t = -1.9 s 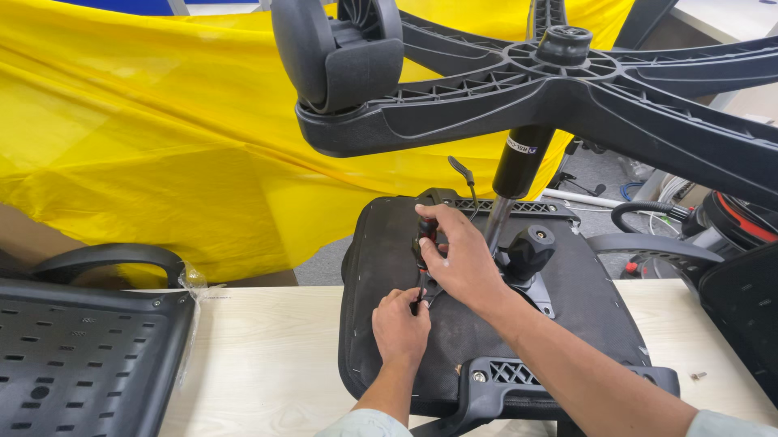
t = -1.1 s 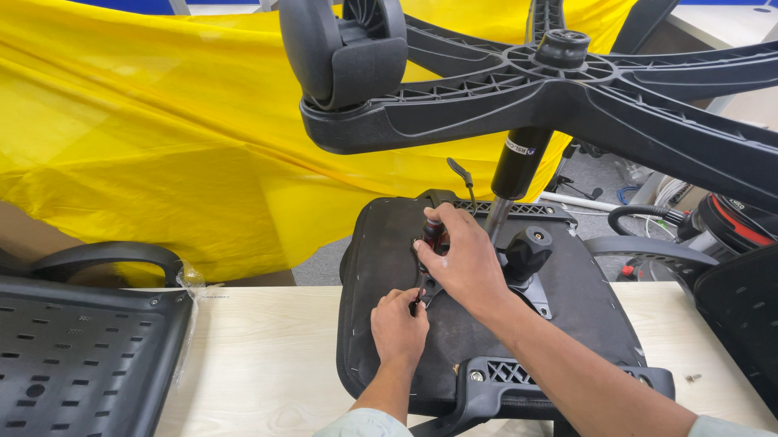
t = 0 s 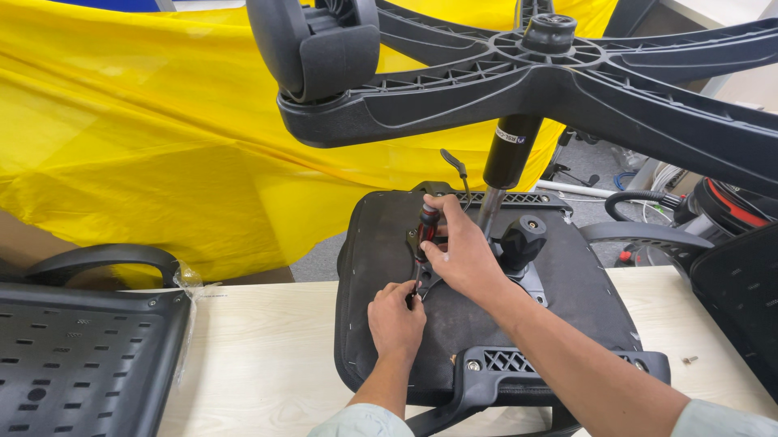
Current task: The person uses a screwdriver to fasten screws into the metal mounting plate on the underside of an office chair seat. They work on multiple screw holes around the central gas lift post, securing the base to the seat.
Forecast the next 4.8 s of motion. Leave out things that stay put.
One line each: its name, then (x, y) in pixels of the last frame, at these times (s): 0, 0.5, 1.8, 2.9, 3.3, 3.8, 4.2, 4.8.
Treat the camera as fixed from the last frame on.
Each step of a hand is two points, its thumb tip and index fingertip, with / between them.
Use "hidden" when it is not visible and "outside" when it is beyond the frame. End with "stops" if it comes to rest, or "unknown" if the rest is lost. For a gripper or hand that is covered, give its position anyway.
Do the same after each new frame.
red and black screwdriver: (424, 243) (437, 244) (434, 244) (438, 249) (439, 250) (438, 250) (433, 253) (415, 258)
right hand: (422, 244)/(427, 200) (429, 239)/(450, 202) (430, 253)/(447, 204) (427, 262)/(446, 240) (424, 261)/(445, 244) (423, 258)/(443, 251) (419, 261)/(432, 261) (413, 273)/(412, 249)

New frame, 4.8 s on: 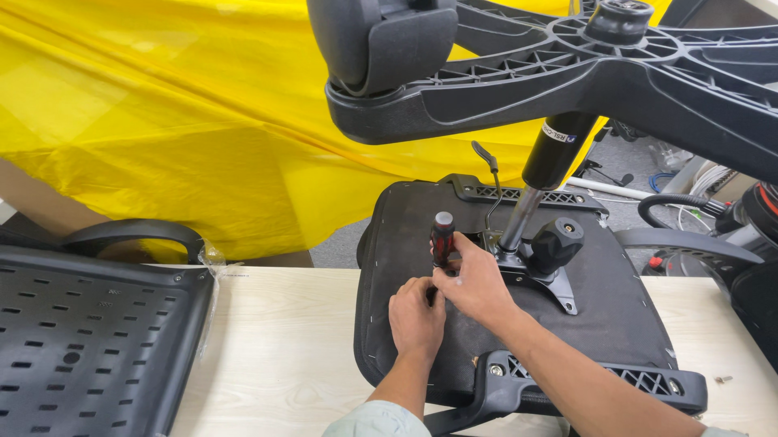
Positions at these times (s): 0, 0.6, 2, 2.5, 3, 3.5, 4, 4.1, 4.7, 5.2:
red and black screwdriver: (440, 255) (445, 253) (451, 248) stops
right hand: (437, 271)/(437, 246) (435, 265)/(444, 245) (446, 265)/(450, 245) (440, 262)/(456, 254) (448, 261)/(450, 240) (439, 259)/(459, 254) (448, 253)/(457, 220) (448, 254)/(467, 197) (445, 254)/(466, 189) (450, 259)/(468, 193)

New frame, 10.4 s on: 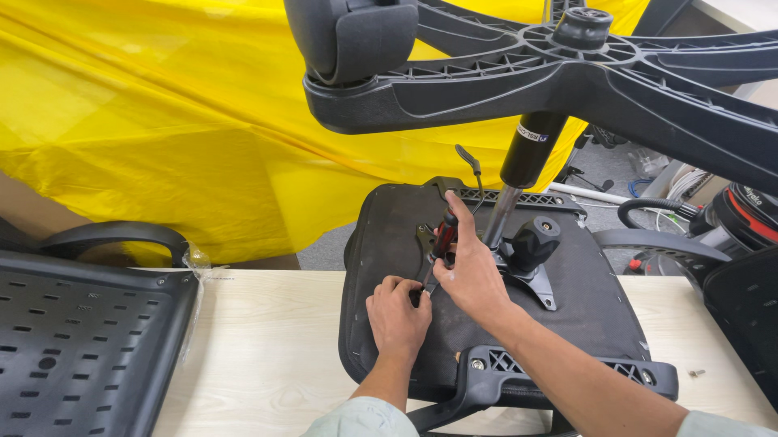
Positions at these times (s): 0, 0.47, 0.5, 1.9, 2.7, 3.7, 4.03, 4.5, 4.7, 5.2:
left hand: (425, 295)/(418, 288) (425, 295)/(418, 288) (425, 295)/(418, 288) (430, 283)/(428, 273) (429, 282)/(427, 273) (429, 287)/(426, 274) (430, 289)/(425, 273) (433, 297)/(408, 278) stops
right hand: (440, 264)/(455, 195) (436, 263)/(444, 194) (435, 263)/(444, 194) (430, 259)/(451, 236) (440, 240)/(449, 194) (428, 242)/(431, 199) (439, 229)/(438, 192) (439, 231)/(441, 197) (443, 230)/(442, 195) (436, 229)/(445, 199)

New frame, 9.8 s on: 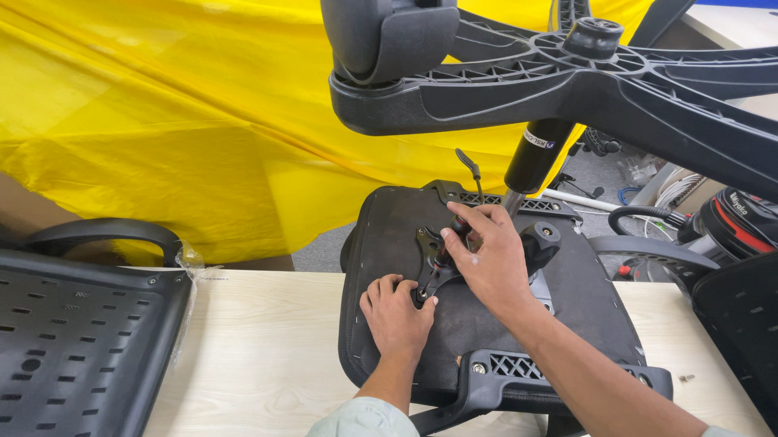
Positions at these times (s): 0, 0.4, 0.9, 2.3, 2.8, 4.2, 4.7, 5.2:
right hand: (448, 237)/(451, 206) (452, 238)/(451, 197) (445, 240)/(450, 203) (433, 255)/(442, 202) (436, 234)/(435, 202) (428, 242)/(443, 224) (440, 241)/(460, 236) (448, 255)/(465, 250)

